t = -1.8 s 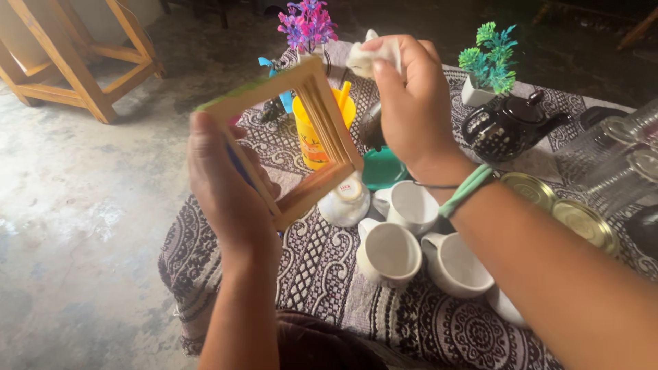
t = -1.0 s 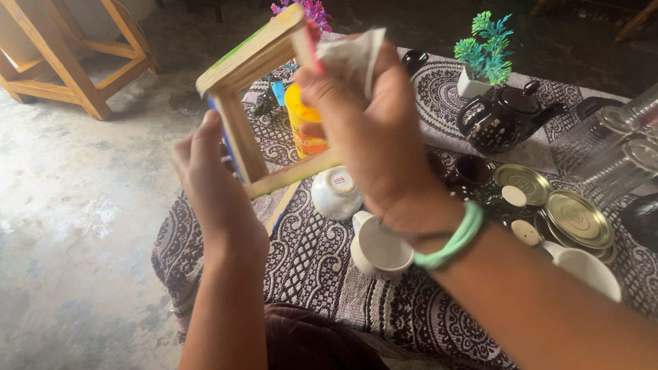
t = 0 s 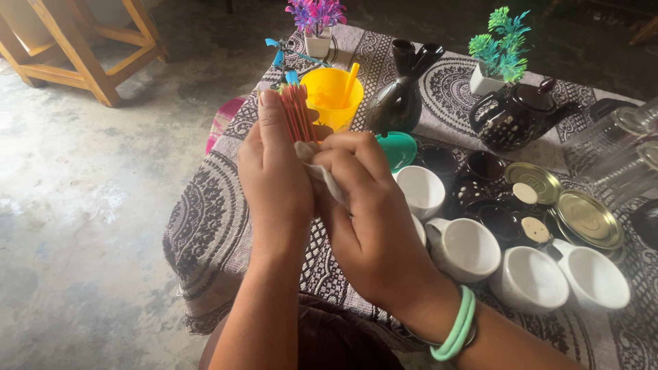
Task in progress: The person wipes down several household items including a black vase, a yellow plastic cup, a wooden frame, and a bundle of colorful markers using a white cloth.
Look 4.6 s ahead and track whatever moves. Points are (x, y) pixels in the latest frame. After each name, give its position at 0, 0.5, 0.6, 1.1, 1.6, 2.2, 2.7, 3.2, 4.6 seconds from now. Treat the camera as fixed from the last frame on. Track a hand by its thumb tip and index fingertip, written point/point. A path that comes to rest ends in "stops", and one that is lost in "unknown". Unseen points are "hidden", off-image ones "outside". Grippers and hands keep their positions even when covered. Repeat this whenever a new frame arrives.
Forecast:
colorful wooden craft-stick frame: (296, 128) (295, 148) (293, 151) (288, 142) (278, 125) (264, 153) (282, 152) (281, 166) (280, 168)
white cloth: (321, 170) (294, 88) (297, 105) (307, 126) (307, 179) (306, 168) (317, 77) (275, 128) (293, 143)
left hand: (258, 99)/(302, 93) (247, 91)/(303, 92) (251, 85)/(305, 94) (261, 78)/(286, 85) (257, 90)/(282, 90) (219, 113)/(243, 113) (259, 88)/(300, 92) (230, 109)/(287, 100) (216, 114)/(277, 109)
right hand: (327, 189)/(303, 156) (295, 88)/(281, 66) (284, 96)/(273, 71) (320, 127)/(308, 106) (319, 195)/(299, 170) (295, 202)/(287, 157) (296, 87)/(296, 65) (304, 157)/(271, 99) (303, 158)/(280, 125)

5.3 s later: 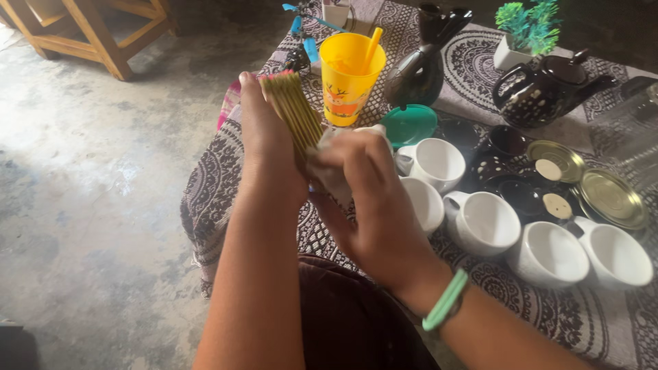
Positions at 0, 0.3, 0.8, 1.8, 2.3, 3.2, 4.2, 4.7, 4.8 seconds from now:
colorful wooden craft-stick frame: (294, 121) (338, 145) (334, 137) (299, 129) (308, 124) (305, 113) (317, 121) (322, 122) (318, 114)
white cloth: (337, 162) (368, 68) (385, 43) (324, 87) (345, 142) (326, 98) (332, 140) (319, 101) (317, 98)
left hand: (244, 74)/(299, 78) (307, 50)/(338, 102) (301, 52)/(354, 108) (274, 67)/(314, 88) (284, 64)/(313, 86) (265, 75)/(328, 80) (270, 75)/(332, 80) (284, 70)/(340, 73) (283, 67)/(336, 75)
right hand: (311, 193)/(314, 149) (337, 96)/(348, 74) (373, 42)/(365, 32) (313, 140)/(296, 70) (329, 194)/(325, 141) (331, 163)/(302, 115) (340, 171)/(320, 143) (319, 112)/(304, 88) (326, 141)/(306, 112)

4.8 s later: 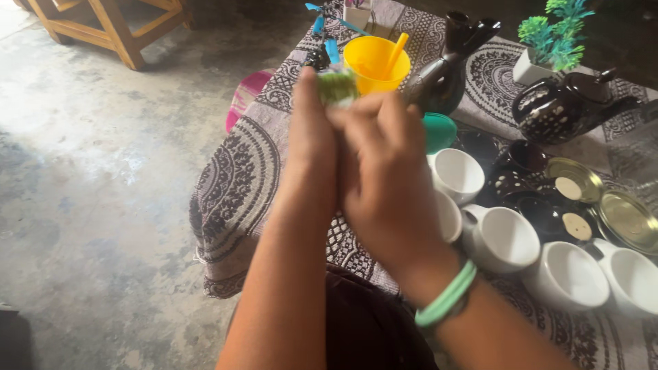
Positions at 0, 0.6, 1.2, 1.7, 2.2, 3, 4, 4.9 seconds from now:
colorful wooden craft-stick frame: (337, 118) (340, 124) (368, 101) (369, 86) (363, 119) (339, 152) (346, 150) (345, 154)
white cloth: (344, 103) (361, 170) (392, 27) (418, 22) (375, 70) (344, 152) hidden (331, 98)
left hand: (307, 69)/(357, 80) (299, 80)/(348, 92) (345, 45)/(383, 70) (339, 37)/(385, 67) (342, 73)/(371, 122) (299, 83)/(363, 130) (315, 82)/(374, 98) (297, 87)/(354, 88)
right hand: (349, 146)/(332, 116) (350, 203)/(351, 155) (358, 46)/(362, 29) (417, 16)/(405, 10) (358, 71)/(346, 55) (358, 174)/(337, 147) (367, 183)/(360, 167) (323, 104)/(324, 95)

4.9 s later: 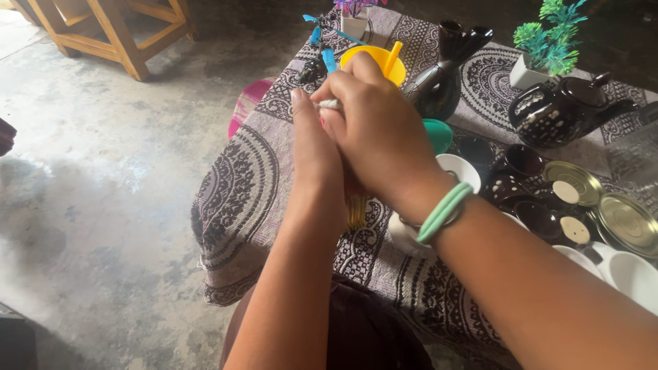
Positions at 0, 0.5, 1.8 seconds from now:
white cloth: (329, 105) (354, 162) (352, 127)
left hand: (296, 95)/(353, 95) (292, 92)/(358, 102) (305, 91)/(373, 108)
right hand: (321, 111)/(322, 103) (351, 167)/(346, 153) (345, 127)/(342, 120)

